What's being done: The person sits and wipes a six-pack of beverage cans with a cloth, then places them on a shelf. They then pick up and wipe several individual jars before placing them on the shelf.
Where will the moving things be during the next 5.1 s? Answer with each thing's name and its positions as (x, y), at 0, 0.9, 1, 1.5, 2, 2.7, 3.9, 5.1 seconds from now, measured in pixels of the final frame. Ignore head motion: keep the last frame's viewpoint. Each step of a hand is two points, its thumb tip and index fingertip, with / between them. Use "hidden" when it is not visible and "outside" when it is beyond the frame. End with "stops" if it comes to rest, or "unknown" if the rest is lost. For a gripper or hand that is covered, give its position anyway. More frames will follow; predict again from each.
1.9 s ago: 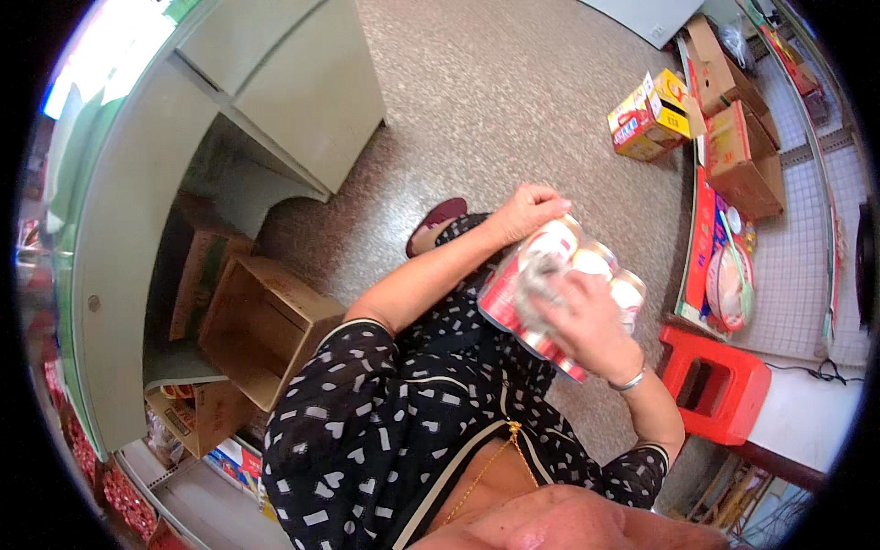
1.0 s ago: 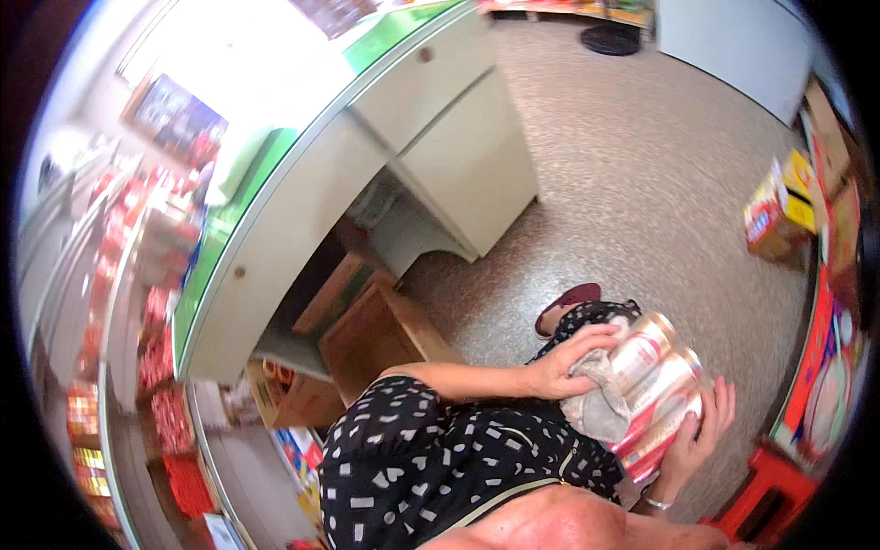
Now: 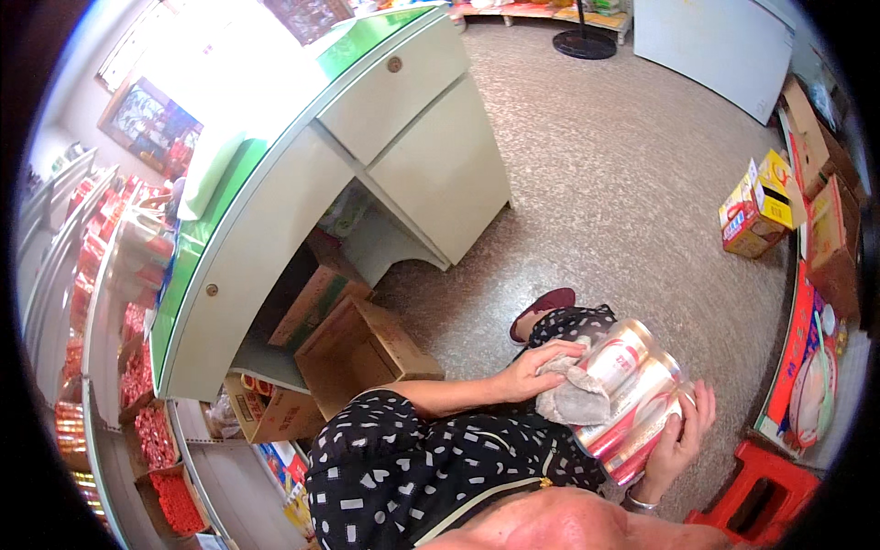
six-pack of red and white cans: (630, 401) (628, 381) (627, 383) (623, 404) (626, 400) (650, 367) (649, 369) (640, 372)
grey-white cloth: (575, 393) (645, 427) (645, 431) (643, 433) (659, 453) (685, 419) (660, 381) (678, 399)
left hand: (563, 379)/(583, 352) (629, 445)/(684, 416) (628, 447)/(686, 405) (645, 365)/(677, 306) (602, 381)/(614, 312) (634, 362)/(634, 281) (641, 332)/(641, 283) (670, 294)/(662, 306)
right hand: (677, 416)/(682, 397) (685, 412)/(701, 382) (682, 413)/(705, 382) (623, 452)/(633, 420) (657, 457)/(675, 436) (698, 412)/(709, 389) (636, 406)/(648, 361) (661, 430)/(677, 386)

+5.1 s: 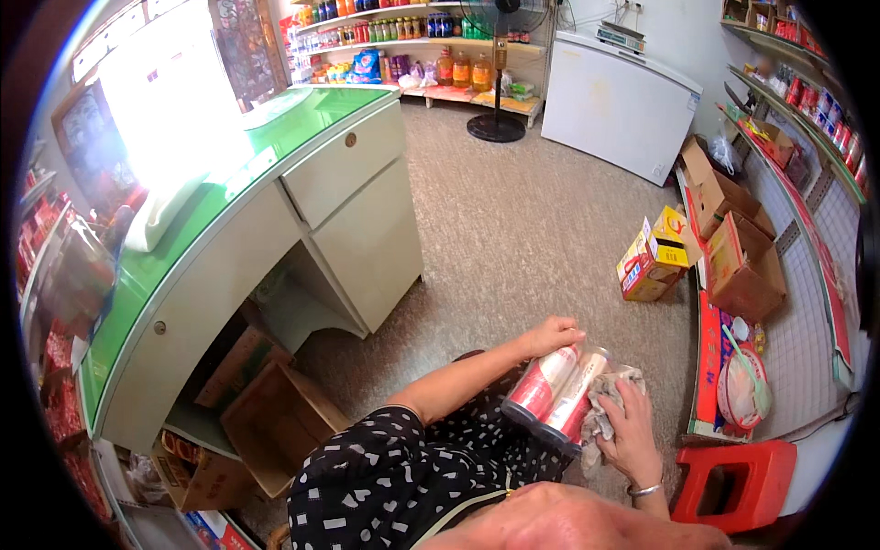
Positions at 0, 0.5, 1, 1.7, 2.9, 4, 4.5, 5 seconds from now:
grey-white cloth: (606, 410) (556, 399) (613, 422) (560, 416) (598, 395) (558, 408) (552, 403) (539, 400)
left hand: (582, 335)/(576, 347) (583, 336)/(581, 346) (579, 336)/(574, 347) (569, 332)/(575, 343) (563, 329)/(567, 341) (561, 334)/(569, 343) (567, 339)/(572, 347) (571, 339)/(575, 348)
right hand: (598, 439)/(603, 399) (543, 434)/(532, 402) (608, 427)/(631, 401) (539, 433)/(534, 404) (584, 403)/(582, 376) (534, 441)/(548, 402) (533, 436)/(535, 400) (534, 433)/(529, 403)

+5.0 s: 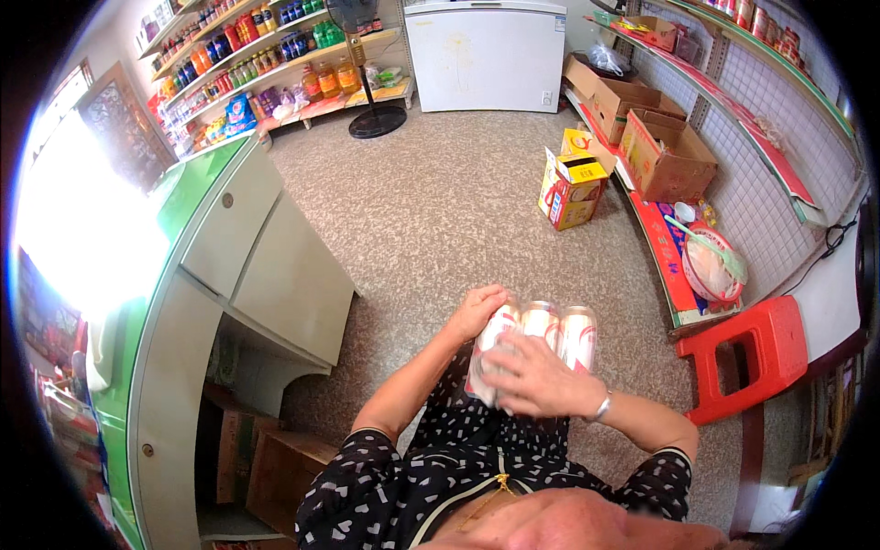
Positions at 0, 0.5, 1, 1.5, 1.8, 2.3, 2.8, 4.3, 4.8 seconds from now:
six-pack of red and white cans: (536, 355) (536, 352) (526, 351) (531, 355) (532, 361) (529, 359) (523, 357) (525, 360) (507, 373)
grey-white cloth: (495, 368) (492, 365) (491, 353) (505, 330) (568, 334) (576, 343) (549, 344) (643, 354) (520, 346)
left hand: (503, 294)/(512, 300) (503, 293)/(513, 300) (489, 294)/(501, 300) (491, 292)/(501, 298) (497, 294)/(509, 302) (490, 299)/(502, 305) (496, 298)/(508, 306) (499, 304)/(506, 305) (496, 310)/(502, 310)
right hand: (507, 400)/(486, 376) (505, 399)/(484, 370) (488, 383)/(475, 359) (494, 369)/(485, 347) (563, 367)/(554, 344) (591, 364)/(574, 337) (539, 390)/(533, 351) (609, 385)/(624, 344) (525, 383)/(512, 353)

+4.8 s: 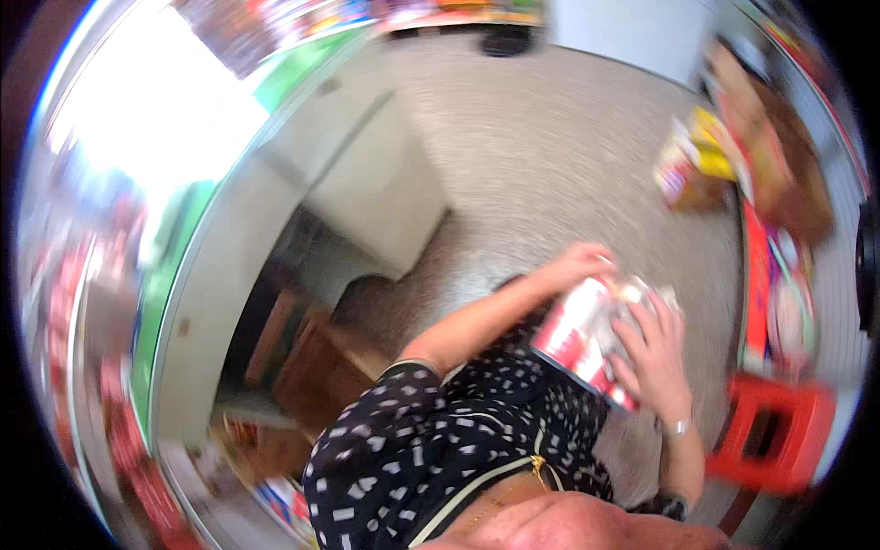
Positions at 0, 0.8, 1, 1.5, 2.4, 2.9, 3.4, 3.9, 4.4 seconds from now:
six-pack of red and white cans: (601, 341) (562, 328) (551, 340) (550, 331) (512, 296) (525, 301) (518, 292) (514, 299) (510, 300)
grey-white cloth: (628, 319) (565, 325) (559, 333) (570, 322) (516, 270) (517, 267) (493, 296) (508, 293) (520, 293)
left hand: (611, 270)/(615, 271) (570, 253)/(572, 249) (560, 262)/(564, 258) (551, 264)/(552, 265) (496, 229)/(497, 235) (504, 227)/(506, 235) (501, 224)/(501, 233) (493, 229)/(496, 237) (484, 236)/(487, 243)
right hand: (617, 361)/(619, 325) (589, 359)/(564, 331) (579, 374)/(558, 344) (576, 361)/(564, 330) (539, 297)/(515, 273) (535, 291)/(513, 265) (522, 321)/(492, 297) (529, 325)/(499, 302) (541, 329)/(515, 303)

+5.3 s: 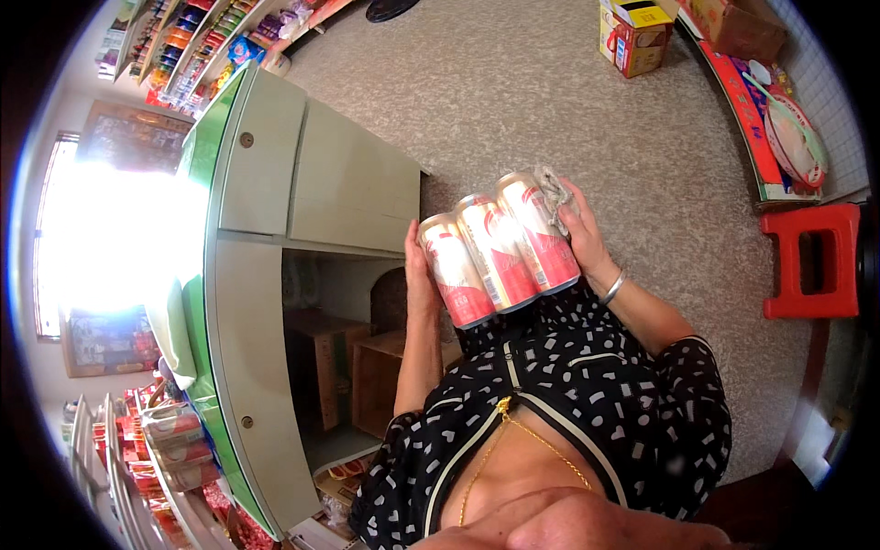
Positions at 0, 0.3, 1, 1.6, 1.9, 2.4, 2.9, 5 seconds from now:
six-pack of red and white cans: (495, 250) (489, 238) (481, 225) (484, 231) (486, 238) (485, 233) (499, 249) (496, 243)
grey-white cloth: (553, 197) (539, 182) (486, 217) (512, 215) (525, 256) (512, 267) (535, 187) (537, 213)
left hand: (417, 239)/(418, 221) (438, 239)/(425, 211) (442, 212)/(420, 190) (452, 221)/(426, 195) (451, 184)/(452, 191) (445, 191)/(450, 190) (457, 199)/(459, 198) (439, 207)/(442, 202)
right hand: (559, 208)/(554, 180) (543, 190)/(537, 165) (492, 241)/(461, 223) (519, 245)/(488, 225) (537, 293)/(499, 279) (525, 290)/(486, 283) (540, 232)/(508, 204) (542, 249)/(518, 218)

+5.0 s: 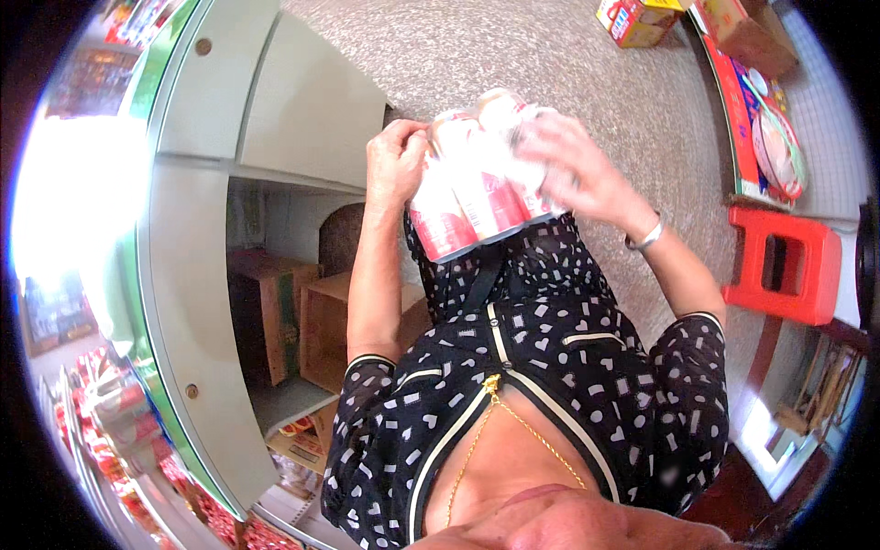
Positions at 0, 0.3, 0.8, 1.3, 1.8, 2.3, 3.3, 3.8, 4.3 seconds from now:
grey-white cloth: (529, 154) (551, 149) (469, 155) (457, 137) (470, 162) (491, 162) (460, 133) (467, 149) (494, 163)
left hand: (419, 132)/(422, 128) (414, 131)/(419, 128) (415, 135)/(419, 131) (412, 130)/(422, 129) (411, 130)/(416, 136) (497, 226)/(524, 185) (455, 177)/(458, 145) (472, 202)/(476, 175) (491, 228)/(504, 198)
right hand: (540, 192)/(519, 153) (568, 152)/(555, 129) (488, 209)/(459, 178) (462, 179)/(435, 137) (511, 95)/(493, 82) (505, 106)/(489, 97) stops

